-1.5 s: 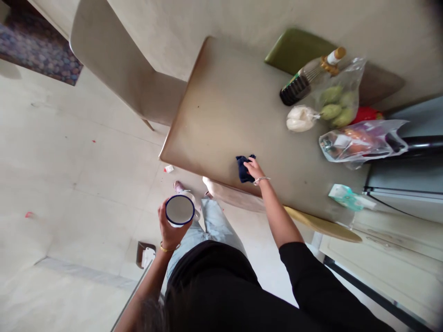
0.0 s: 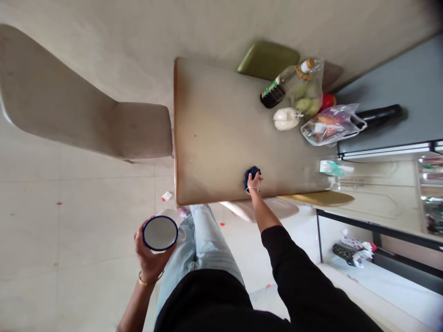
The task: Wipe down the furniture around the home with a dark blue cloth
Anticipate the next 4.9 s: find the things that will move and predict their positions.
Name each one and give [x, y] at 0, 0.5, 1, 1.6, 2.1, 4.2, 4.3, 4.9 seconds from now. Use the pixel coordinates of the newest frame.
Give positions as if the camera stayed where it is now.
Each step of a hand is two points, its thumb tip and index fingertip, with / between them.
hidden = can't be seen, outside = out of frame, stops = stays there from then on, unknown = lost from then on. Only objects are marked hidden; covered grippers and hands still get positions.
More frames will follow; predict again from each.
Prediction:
white enamel mug with blue rim: [161, 231] [198, 187] [208, 164] [214, 142] [215, 134] [224, 119] [226, 115] [217, 119]
dark blue cloth: [252, 177] [204, 159] [248, 158] [235, 152] [222, 147] [224, 74] [224, 90] [226, 94]
left hand: [175, 236]/[147, 223] [206, 194]/[190, 177] [214, 174]/[202, 152] [223, 152]/[208, 131] [222, 148]/[210, 118] [225, 132]/[220, 105] [229, 128]/[223, 102] [219, 134]/[213, 105]
right hand: [254, 170]/[258, 170] [199, 157]/[199, 155] [252, 156]/[251, 155] unknown

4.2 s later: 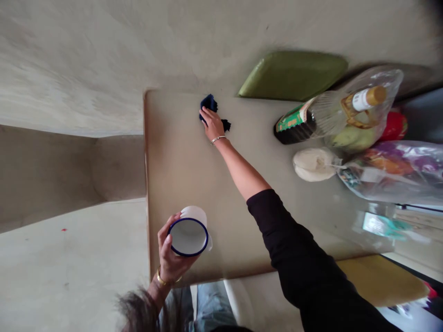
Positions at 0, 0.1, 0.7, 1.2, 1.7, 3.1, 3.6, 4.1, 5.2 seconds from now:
white enamel mug with blue rim: [190, 233] [191, 233] [179, 240] [182, 228] [178, 228] [154, 261] [71, 315] [62, 329] outside
dark blue cloth: [211, 110] [211, 135] [215, 141] [211, 113] [210, 139] hidden [163, 169] [152, 257] [143, 325]
left hand: [197, 240]/[171, 234] [200, 243]/[174, 233] [186, 248]/[151, 247] [186, 234]/[151, 228] [182, 237]/[146, 231] [158, 273]/[90, 290] [87, 318]/outside outside outside
right hand: [204, 125]/[198, 115] [208, 143]/[198, 135] [214, 144]/[214, 132] [202, 118]/[203, 116] [205, 138]/[202, 135] unknown

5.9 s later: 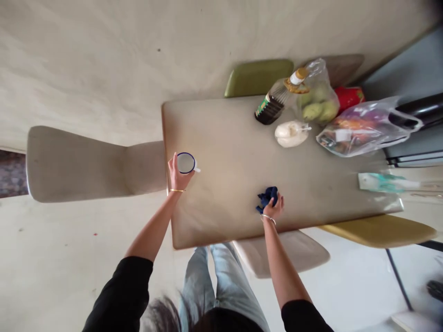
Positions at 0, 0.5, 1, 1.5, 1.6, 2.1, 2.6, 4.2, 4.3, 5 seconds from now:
white enamel mug with blue rim: [186, 164] [204, 128] [229, 134] [231, 139] [231, 139] [231, 139] [231, 139] hidden hidden hidden
dark blue cloth: [268, 198] [269, 189] [271, 189] [271, 190] [271, 190] [202, 225] [188, 281] outside outside outside
left hand: [193, 171]/[176, 153] [210, 132]/[200, 112] [233, 138]/[230, 117] [236, 146]/[229, 125] [229, 153]/[221, 133] [167, 255]/[156, 248] outside outside outside outside
right hand: [273, 198]/[277, 193] [262, 193]/[266, 186] [263, 194]/[267, 186] [263, 194]/[267, 186] [263, 195]/[268, 186] [199, 236]/[192, 227] [194, 287]/[192, 271] outside outside unknown

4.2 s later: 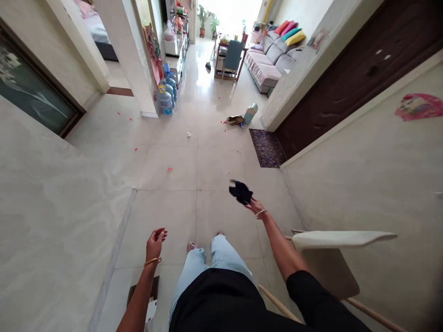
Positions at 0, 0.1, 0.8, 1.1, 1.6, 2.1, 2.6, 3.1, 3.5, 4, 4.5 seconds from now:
dark blue cloth: [241, 192] [246, 186] [191, 126] [163, 116] [116, 82] [89, 63] [81, 55] [87, 39] [90, 26] [102, 18] [109, 17]
left hand: [167, 231]/[165, 231] [164, 219]/[163, 220] [162, 146]/[163, 152] [140, 130]/[142, 137] [104, 90]/[109, 96] [87, 67]/[90, 74] [74, 54]/[73, 58] [82, 38]/[84, 39] [90, 24]/[91, 26] [104, 17]/[105, 18] [106, 12]/[108, 15]
right hand: [247, 192]/[245, 192] [243, 182]/[244, 182] [190, 115]/[190, 121] [160, 105]/[164, 110] [116, 73]/[121, 80] [81, 49]/[85, 57] [79, 48]/[83, 54] [88, 36]/[93, 42] [92, 27]/[94, 29] unknown

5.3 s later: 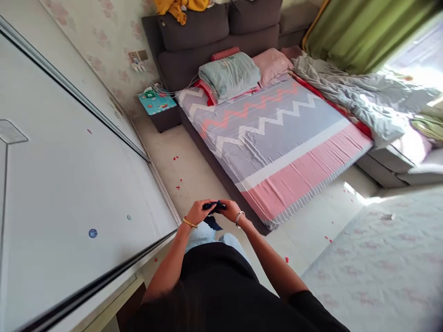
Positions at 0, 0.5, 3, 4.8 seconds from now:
dark blue cloth: [213, 211] [197, 149] [174, 107] [172, 100]
left hand: [216, 206]/[219, 203] [193, 141]/[195, 142] [160, 103]/[162, 103] [176, 103]/[172, 97]
right hand: [218, 209]/[214, 206] [203, 154]/[202, 152] [172, 107]/[174, 105] unknown

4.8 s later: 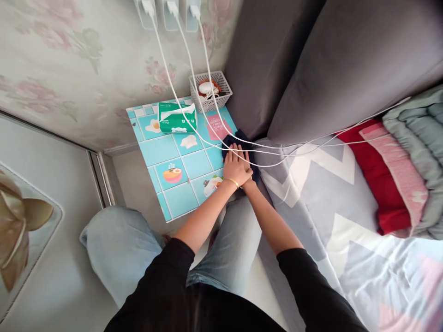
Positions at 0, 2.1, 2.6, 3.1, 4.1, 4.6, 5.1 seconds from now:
dark blue cloth: [239, 153] hidden [187, 188] [218, 185] [204, 189] [196, 189] [201, 189]

